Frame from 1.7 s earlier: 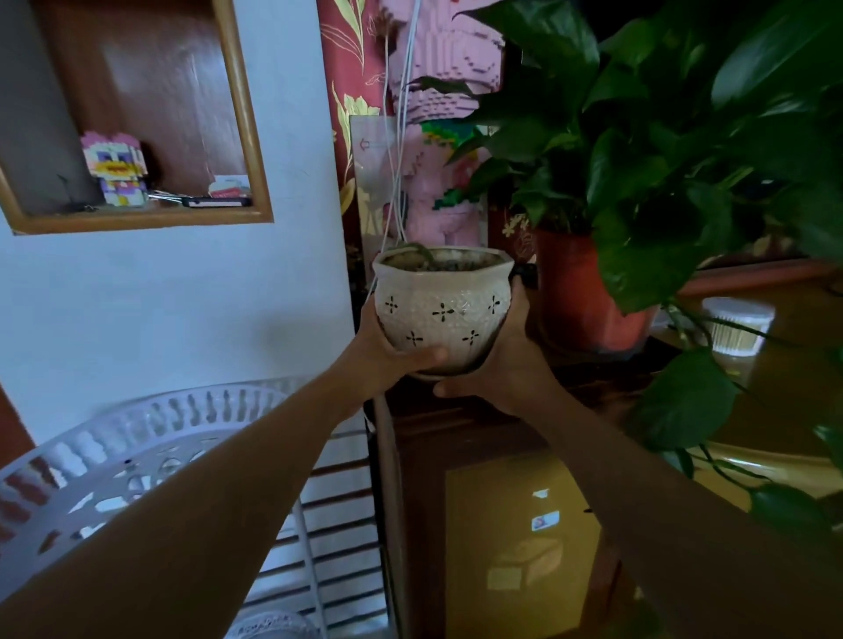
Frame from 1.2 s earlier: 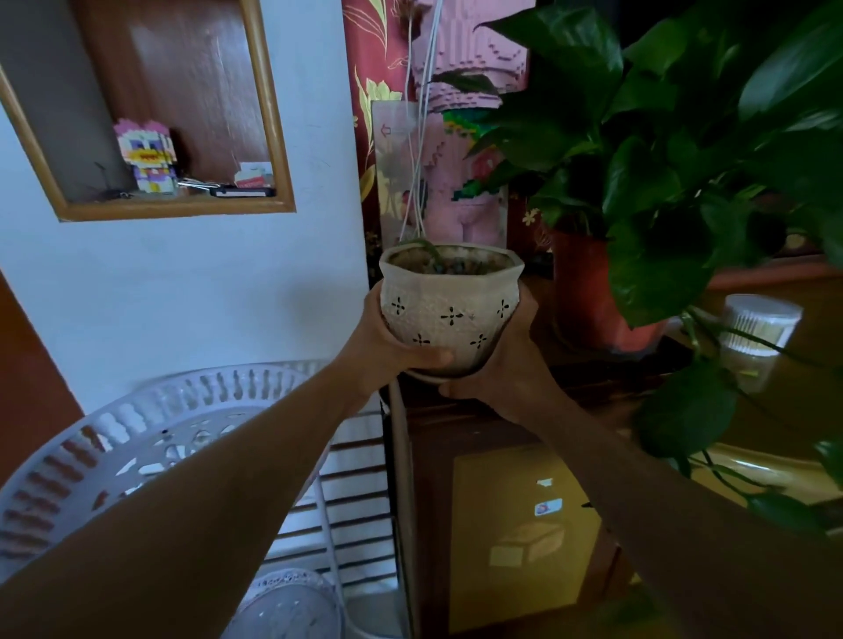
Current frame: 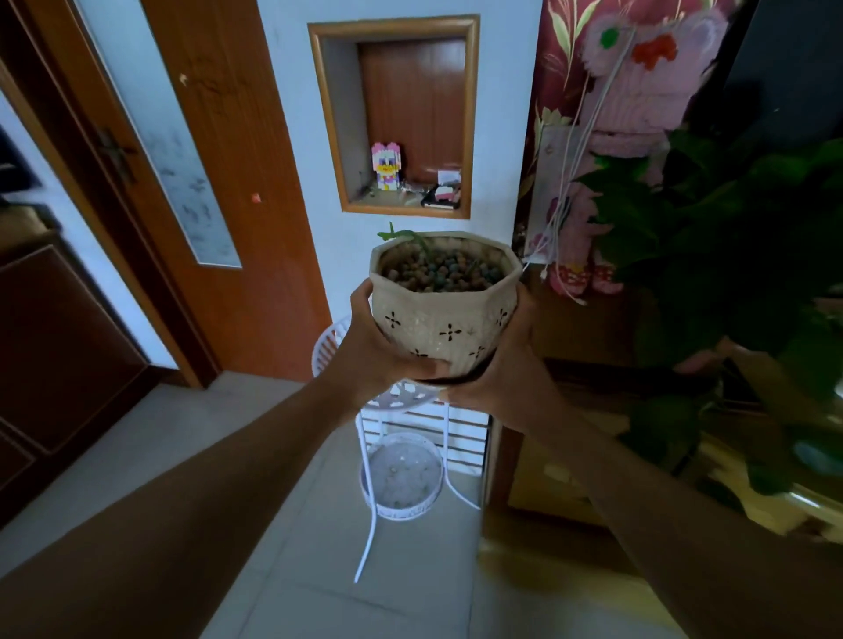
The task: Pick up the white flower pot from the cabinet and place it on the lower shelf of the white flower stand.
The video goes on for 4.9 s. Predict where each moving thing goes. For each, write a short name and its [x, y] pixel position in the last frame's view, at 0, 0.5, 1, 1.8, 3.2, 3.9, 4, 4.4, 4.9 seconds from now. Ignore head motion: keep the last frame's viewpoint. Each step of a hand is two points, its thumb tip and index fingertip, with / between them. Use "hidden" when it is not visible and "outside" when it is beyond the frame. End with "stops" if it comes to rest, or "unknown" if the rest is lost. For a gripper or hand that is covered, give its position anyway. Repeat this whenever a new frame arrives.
white ceramic flower pot: [444, 303] [471, 440] [483, 527] [438, 485] [403, 463] stops
left hand: [444, 375]/[393, 284] [480, 524]/[411, 406] [491, 590]/[427, 495] [443, 527]/[412, 472] [410, 484]/[381, 456] [409, 487]/[380, 458] [409, 488]/[380, 458] [415, 490]/[385, 463] [388, 468]/[376, 461]
right hand: [433, 387]/[499, 275] [466, 526]/[516, 403] [485, 600]/[517, 490] [440, 532]/[464, 462] [407, 492]/[415, 444] [402, 490]/[420, 444] [403, 488]/[421, 444] [423, 461]/[417, 451] [414, 459]/[412, 448]

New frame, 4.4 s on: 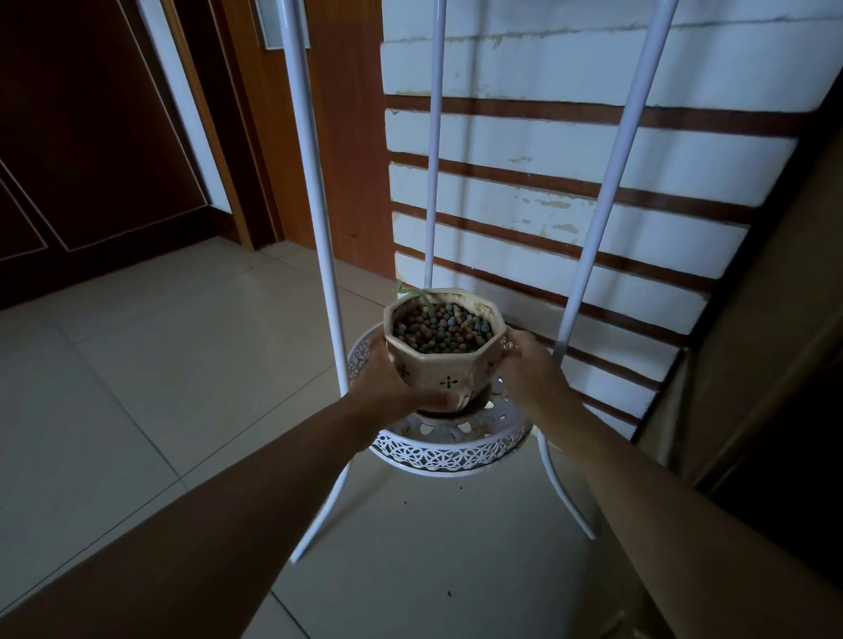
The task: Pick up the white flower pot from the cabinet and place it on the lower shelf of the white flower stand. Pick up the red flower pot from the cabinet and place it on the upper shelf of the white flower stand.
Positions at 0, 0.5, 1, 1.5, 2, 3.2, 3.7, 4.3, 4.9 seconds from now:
left hand: [454, 403]/[408, 327] [409, 335]/[392, 323] [407, 334]/[399, 326] [410, 329]/[398, 329] [410, 297]/[389, 328] unknown
right hand: [496, 350]/[488, 330] [476, 341]/[480, 323] [480, 342]/[486, 327] [481, 336]/[499, 327] [485, 290]/[525, 295] unknown

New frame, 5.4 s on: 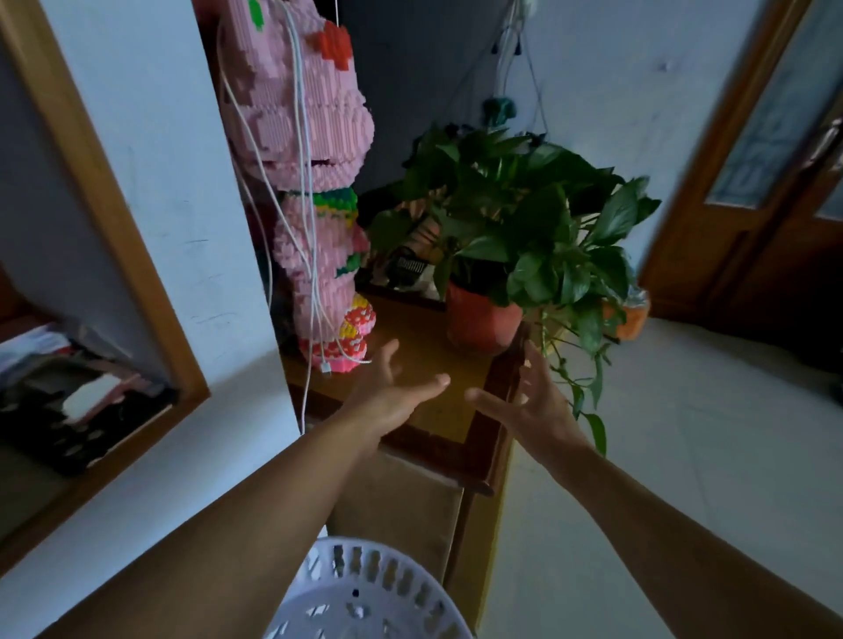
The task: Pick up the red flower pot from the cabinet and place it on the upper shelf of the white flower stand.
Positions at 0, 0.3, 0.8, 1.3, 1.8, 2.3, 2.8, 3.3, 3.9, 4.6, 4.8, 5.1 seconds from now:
red flower pot with leafy plant: [483, 315] [483, 315] [483, 315] [486, 308] [497, 308] [560, 288] outside hidden hidden outside outside outside
left hand: [448, 370]/[400, 331] [462, 360]/[426, 308] [479, 341]/[446, 292] [485, 341]/[470, 292] [501, 342]/[479, 288] [575, 334]/[526, 258] outside/[774, 198] unknown
right hand: [466, 393]/[522, 334] [470, 387]/[528, 327] [473, 363]/[529, 298] [465, 357]/[531, 290] [476, 357]/[539, 290] [529, 366]/[635, 255] [776, 487]/outside unknown

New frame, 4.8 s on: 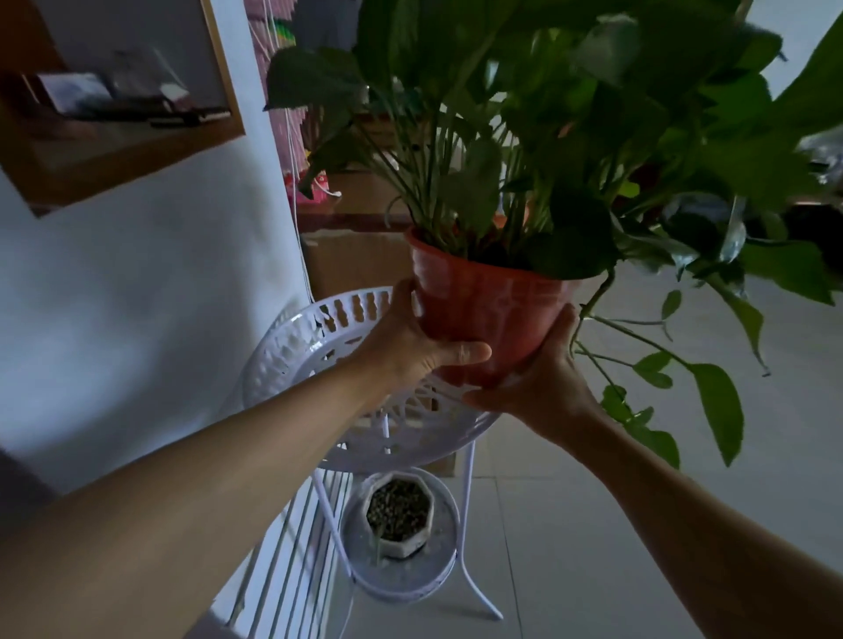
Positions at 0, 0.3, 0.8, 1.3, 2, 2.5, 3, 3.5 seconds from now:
red flower pot with leafy plant: [490, 310] [451, 315] [407, 329] [392, 333] [392, 347] [384, 356] stops
left hand: [489, 353]/[438, 280] [444, 349]/[402, 290] [408, 358]/[371, 312] [396, 366]/[353, 311] [390, 382]/[351, 320] [377, 398]/[337, 321] [353, 400]/[325, 323] [379, 423]/[330, 328]
right hand: [457, 397]/[541, 284] [427, 392]/[500, 291] [388, 401]/[451, 300] [377, 402]/[434, 299] [395, 389]/[441, 324] [415, 402]/[426, 331] [415, 415]/[422, 332] [393, 431]/[422, 332]

